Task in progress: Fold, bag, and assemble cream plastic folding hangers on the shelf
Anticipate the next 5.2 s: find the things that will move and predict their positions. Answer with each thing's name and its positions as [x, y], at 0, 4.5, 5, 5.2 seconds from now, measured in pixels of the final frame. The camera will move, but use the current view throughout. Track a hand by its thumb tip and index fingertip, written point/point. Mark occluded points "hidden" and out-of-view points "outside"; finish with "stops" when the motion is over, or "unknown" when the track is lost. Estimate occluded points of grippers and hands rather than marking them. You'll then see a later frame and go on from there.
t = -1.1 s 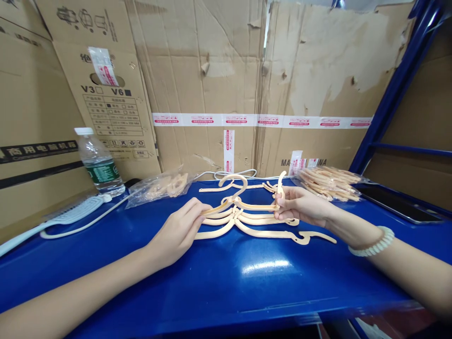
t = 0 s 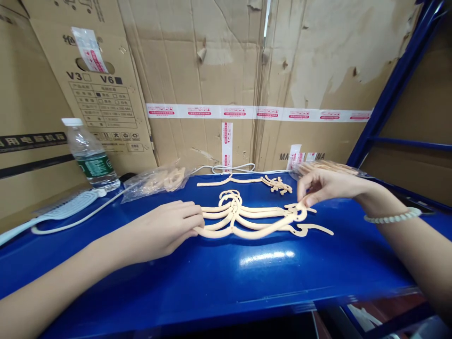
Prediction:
cream folding hanger: [234, 224] [232, 209] stops
right hand: [305, 206]/[302, 205] [270, 206]/[269, 205] [271, 196]/[270, 196] [268, 182]/[266, 184]

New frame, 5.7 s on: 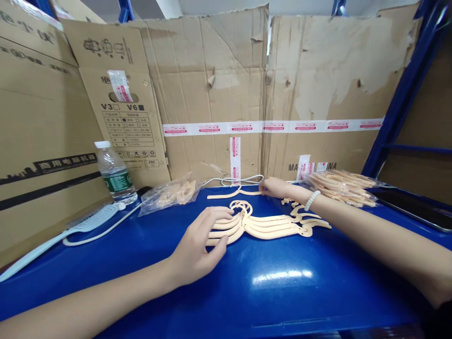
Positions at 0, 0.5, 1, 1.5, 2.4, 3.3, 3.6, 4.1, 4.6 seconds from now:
cream folding hanger: [239, 191] [246, 180] [240, 187] [238, 196] [234, 193] [234, 191] [234, 191] [234, 191] [238, 197]
cream hooked hanger end piece: hidden hidden hidden hidden [301, 191] [293, 179] [292, 171] [286, 183] [288, 192]
left hand: [223, 234]/[235, 219] [209, 221]/[217, 206] [214, 218]/[218, 203] [213, 216]/[217, 218] stops
right hand: [263, 194]/[262, 195] [277, 187]/[282, 186] [274, 204]/[283, 202] [298, 193]/[297, 195] [301, 197]/[297, 198] [302, 178]/[301, 179] [289, 186]/[292, 184] [283, 197]/[285, 196] [282, 201]/[286, 201]

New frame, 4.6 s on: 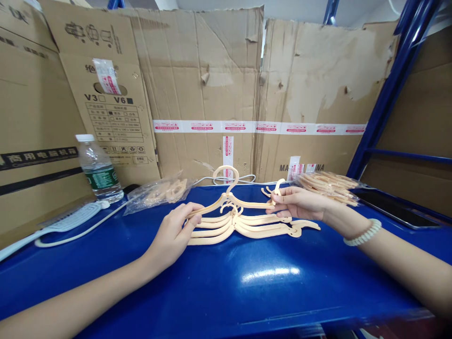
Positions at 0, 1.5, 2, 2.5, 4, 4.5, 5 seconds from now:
cream folding hanger: [227, 196] [226, 203] [231, 224] [232, 234] [235, 224] stops
cream hooked hanger end piece: [277, 191] [284, 183] [298, 211] [300, 230] [305, 225] stops
left hand: [202, 213]/[205, 215] [197, 217]/[198, 218] [197, 239]/[199, 243] [198, 244]/[198, 251] [215, 237]/[217, 217] stops
right hand: [271, 200]/[275, 200] [275, 185]/[274, 190] [301, 211]/[296, 210] [306, 234]/[303, 228] [251, 230]/[249, 210] [258, 197]/[266, 192] unknown

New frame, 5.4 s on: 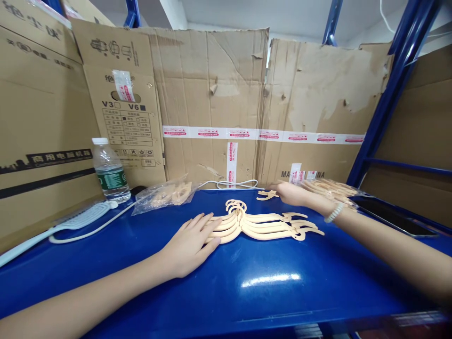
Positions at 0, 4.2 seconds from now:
left hand: [220, 238]/[221, 220] [229, 258]/[235, 255]
right hand: [274, 196]/[264, 193] [269, 197]/[270, 201]

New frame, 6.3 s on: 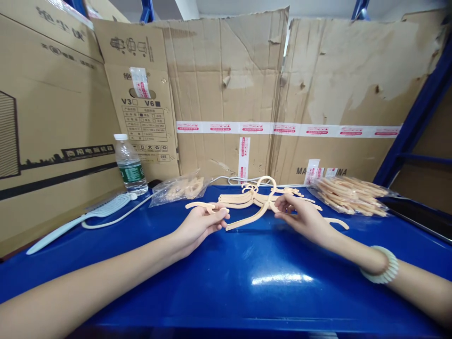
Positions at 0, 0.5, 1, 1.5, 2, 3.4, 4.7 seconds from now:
cream folding hanger: [269, 201] [284, 201] [282, 207] [279, 215] [279, 211] [264, 219] [263, 219]
cream hooked hanger end piece: [331, 221] [330, 220] [330, 219] [330, 218] [331, 219] [338, 233] [333, 235]
cream hooked hanger end piece: [206, 206] [208, 204] [208, 204] [203, 205] [206, 206] [201, 231] [201, 231]
left hand: [231, 212]/[226, 212] [227, 215]/[219, 214] [228, 215]/[221, 215] [219, 221]/[213, 218] [222, 225]/[216, 219] [242, 265]/[254, 271] [241, 275]/[264, 278]
right hand: [276, 212]/[276, 209] [288, 207]/[287, 212] [289, 211]/[285, 213] [286, 219]/[279, 220] [286, 217]/[281, 218] [269, 225]/[269, 229] [265, 239]/[259, 234]

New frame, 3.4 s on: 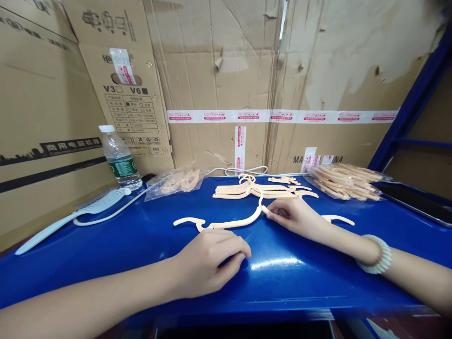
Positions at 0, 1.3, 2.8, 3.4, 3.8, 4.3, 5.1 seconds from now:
cream folding hanger: [261, 208] [260, 207] [258, 201] stops
cream hooked hanger end piece: [334, 218] [330, 220] hidden [334, 214] [325, 212] stops
cream hooked hanger end piece: [194, 222] [194, 222] [202, 221] [203, 217] stops
cream hooked hanger end piece: hidden hidden hidden hidden hidden [290, 176] [287, 167]
left hand: [240, 253]/[252, 259] [239, 263]/[262, 265] [245, 257]/[250, 261] [245, 254]/[247, 260] [242, 250]/[246, 260] [233, 251]/[230, 263] [243, 247]/[245, 258]
right hand: [266, 214]/[267, 218] [263, 227]/[257, 223] [278, 209]/[284, 210] [274, 206]/[281, 208] [309, 166]/[310, 174] [294, 178]/[291, 177] [292, 169]/[290, 172]

